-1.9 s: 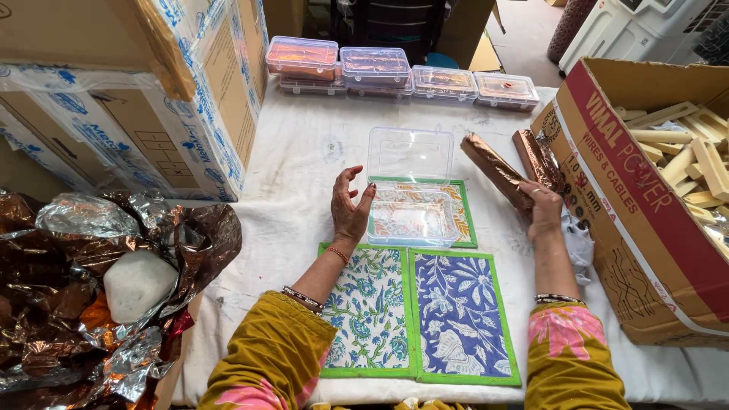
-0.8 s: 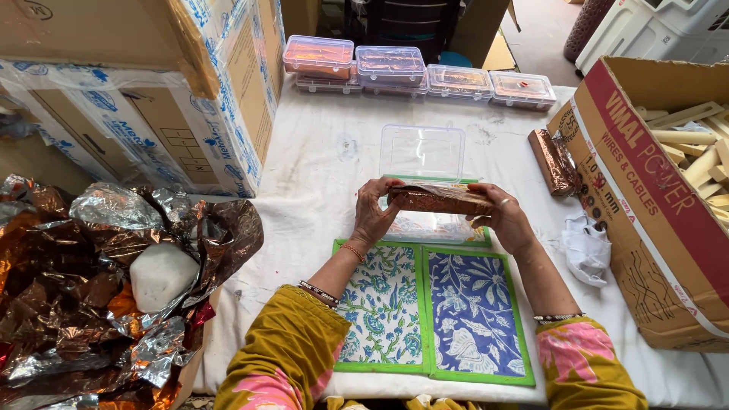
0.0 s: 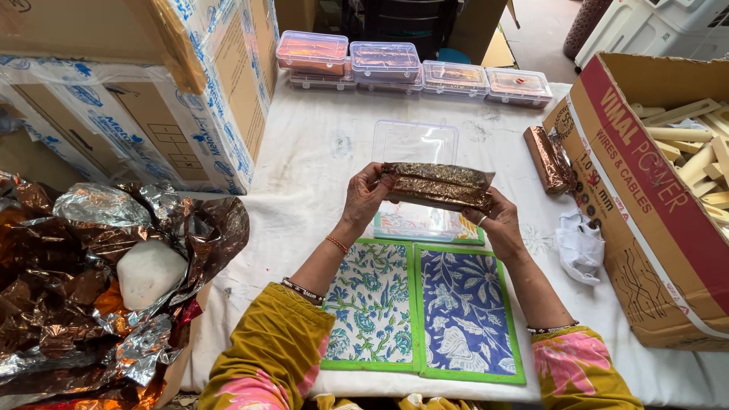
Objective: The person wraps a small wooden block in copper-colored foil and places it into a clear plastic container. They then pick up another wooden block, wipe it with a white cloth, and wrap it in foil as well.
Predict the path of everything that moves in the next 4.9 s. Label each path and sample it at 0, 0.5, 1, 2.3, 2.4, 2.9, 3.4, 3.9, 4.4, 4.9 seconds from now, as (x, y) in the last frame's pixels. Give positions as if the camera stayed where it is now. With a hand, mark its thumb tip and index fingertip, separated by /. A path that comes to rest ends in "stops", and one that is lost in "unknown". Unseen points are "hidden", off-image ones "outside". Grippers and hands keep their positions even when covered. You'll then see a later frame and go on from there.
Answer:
copper foil-wrapped block: (437, 187) (437, 194) (431, 189) (415, 220) stops
copper foil-wrapped block: (549, 159) (549, 159) (549, 159) (549, 159) (549, 159) (549, 159) (541, 153) (531, 160) (516, 177) (521, 176)
left hand: (395, 176)/(396, 176) (404, 192)/(400, 180) (396, 183)/(392, 168) (383, 182)/(382, 173) (386, 184)/(382, 172) (380, 180)/(376, 170) stops
right hand: (464, 211)/(467, 192) (474, 203)/(472, 190) (465, 205)/(466, 184) (448, 218)/(455, 217) (447, 221)/(454, 211) (503, 193)/(507, 188) (533, 177)/(546, 166) (536, 186)/(541, 173) (534, 201)/(536, 190) (530, 195)/(542, 186)

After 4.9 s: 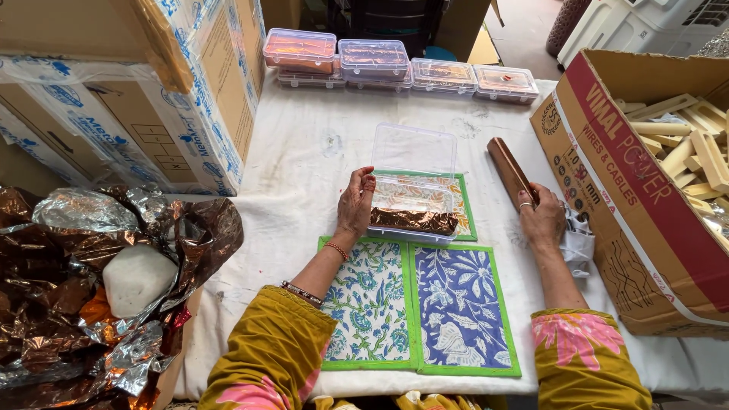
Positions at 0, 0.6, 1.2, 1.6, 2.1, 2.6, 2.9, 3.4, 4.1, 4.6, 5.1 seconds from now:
copper foil-wrapped block: (511, 173) (515, 178) (487, 172) (444, 204) (429, 196) (431, 194) (430, 195) (422, 206) (420, 213) stops
clear plastic container with hinged lid: (413, 208) (413, 209) (413, 211) (413, 211) (413, 211) (413, 211) (413, 211) (420, 216) (419, 218) stops
left hand: (372, 176)/(372, 170) (371, 175)/(372, 169) (386, 188)/(375, 165) (409, 211)/(415, 170) (391, 187)/(393, 178) (398, 200)/(396, 182) (372, 172)/(367, 158) (383, 187)/(376, 164) (391, 189)/(370, 164) (378, 178)/(389, 192) (401, 209)/(397, 188)
right hand: (520, 192)/(532, 183) (529, 189)/(536, 185) (523, 188)/(513, 185) (483, 208)/(467, 204) (475, 202)/(458, 187) (467, 207)/(466, 187) (463, 206)/(465, 187) (455, 214)/(456, 197) (453, 215)/(449, 211) (499, 195)/(464, 188) (446, 226)/(441, 199)

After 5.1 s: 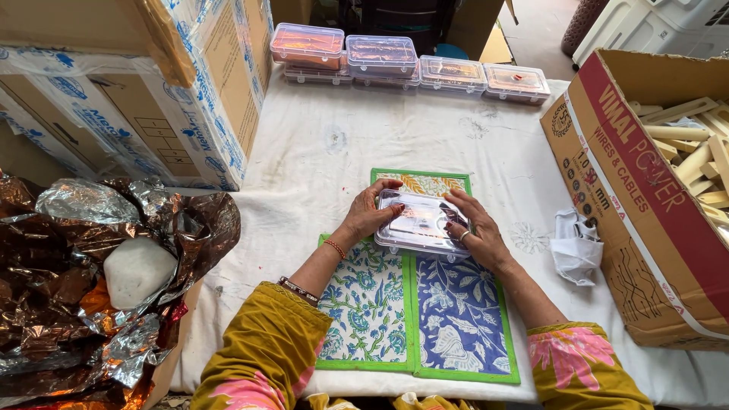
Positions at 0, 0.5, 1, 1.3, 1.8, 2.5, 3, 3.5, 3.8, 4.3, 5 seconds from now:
copper foil-wrapped block: (420, 236) (420, 236) (419, 234) (414, 222) (419, 204) (463, 65) (457, 57) hidden hidden hidden hidden
copper foil-wrapped block: (423, 215) (423, 215) (422, 208) (418, 197) (419, 189) (474, 63) (465, 55) hidden hidden hidden hidden
clear plastic container with hinged lid: (421, 224) (421, 221) (420, 215) (418, 205) (420, 196) (471, 71) (464, 61) (456, 56) stops
left hand: (404, 209)/(401, 187) (397, 197)/(394, 183) (398, 195)/(394, 175) (384, 179)/(387, 171) (366, 171)/(370, 159) (382, 176)/(376, 158) (394, 175)/(386, 160) (396, 180)/(388, 164) (398, 183)/(390, 166) (399, 187)/(392, 168) (415, 227)/(417, 215)
right hand: (449, 228)/(445, 200) (452, 218)/(466, 191) (449, 219)/(466, 190) (453, 216)/(475, 180) (465, 205)/(464, 191) (505, 86)/(503, 87) (492, 76)/(501, 75) (467, 84)/(475, 75) (431, 96)/(433, 81) (411, 121)/(418, 103) (485, 164)/(467, 168)

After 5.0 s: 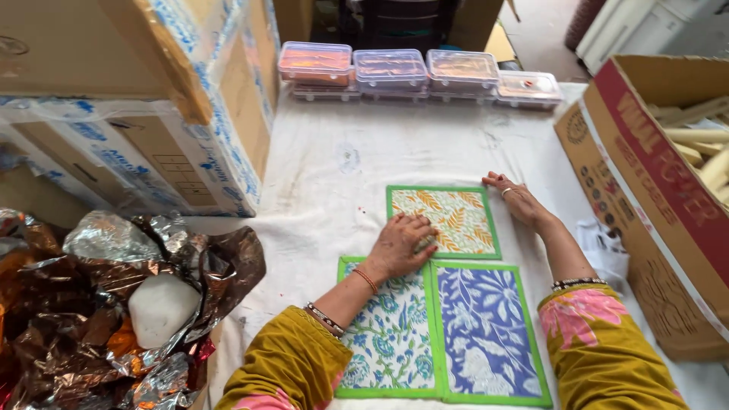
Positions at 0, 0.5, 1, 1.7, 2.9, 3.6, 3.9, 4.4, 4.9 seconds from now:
white cloth: (601, 251) (601, 251) (601, 251) (601, 251) (601, 251) (601, 251) (601, 251) (602, 246) (452, 207)
pair of pale wooden blocks: hidden hidden hidden hidden (697, 168) (451, 220) (451, 243) (451, 231) (429, 221)
left hand: (435, 247)/(435, 234) (432, 245)/(429, 237) (434, 236)/(432, 232) (432, 231)/(432, 226) (429, 228)/(428, 223) (409, 213)/(404, 196) (431, 232)/(422, 222) (428, 239)/(423, 222) (428, 237)/(417, 202)
right hand: (499, 178)/(481, 181) (551, 277)/(543, 256) outside outside (699, 189)/(705, 158) (463, 245)/(468, 218) (465, 248)/(469, 220) (585, 258)/(591, 244) (457, 209)/(452, 193)

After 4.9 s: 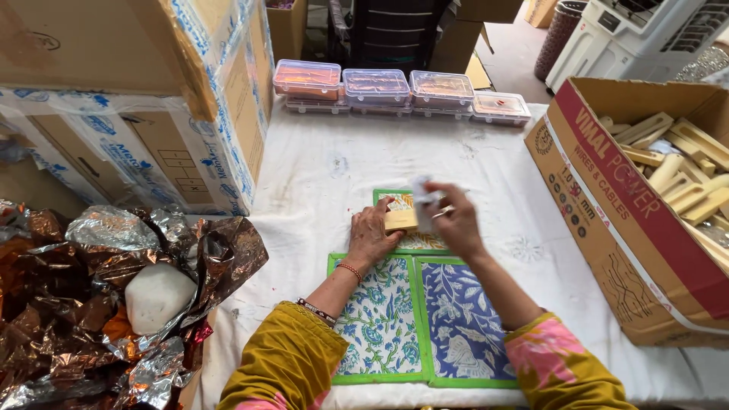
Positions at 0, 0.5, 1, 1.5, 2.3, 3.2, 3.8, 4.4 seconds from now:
white cloth: (425, 203) (459, 202) (398, 220) (417, 207) (395, 205) (422, 201) (399, 210) (390, 216)
pair of pale wooden blocks: (404, 219) (417, 215) (427, 208) (407, 216) (428, 211) (409, 219) (414, 219) (438, 214)
left hand: (403, 234)/(393, 200) (404, 232)/(398, 212) (417, 244)/(412, 210) (398, 217)/(397, 210) (397, 233)/(387, 211) (397, 232)/(393, 182) (401, 230)/(389, 210) (412, 235)/(393, 212)
right hand: (429, 204)/(424, 189) (462, 202)/(463, 200) (418, 231)/(411, 225) (437, 214)/(434, 200) (401, 226)/(397, 202) (421, 218)/(418, 207) (408, 224)/(399, 206) (412, 224)/(403, 206)

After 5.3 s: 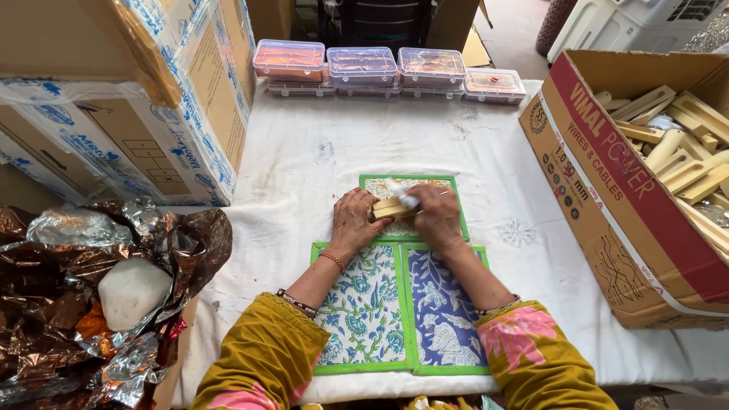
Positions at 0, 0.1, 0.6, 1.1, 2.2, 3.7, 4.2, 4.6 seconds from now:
white cloth: (404, 197) (430, 187) (392, 199) (430, 181) (420, 190) (442, 188) (388, 204) (431, 178)
pair of pale wooden blocks: (395, 206) (404, 205) (395, 209) (406, 201) (403, 204) (410, 203) (411, 191) (405, 200)
left hand: (392, 221)/(379, 205) (394, 221)/(379, 204) (382, 206)/(377, 197) (392, 222)/(386, 207) (397, 220)/(386, 211) (391, 221)/(383, 202) (392, 222)/(377, 188) (390, 221)/(379, 189)
right hand: (423, 202)/(410, 194) (444, 197)/(433, 185) (410, 209)/(394, 192) (443, 191)/(435, 173) (441, 199)/(427, 190) (456, 200)/(442, 185) (391, 224)/(386, 205) (448, 190)/(438, 174)

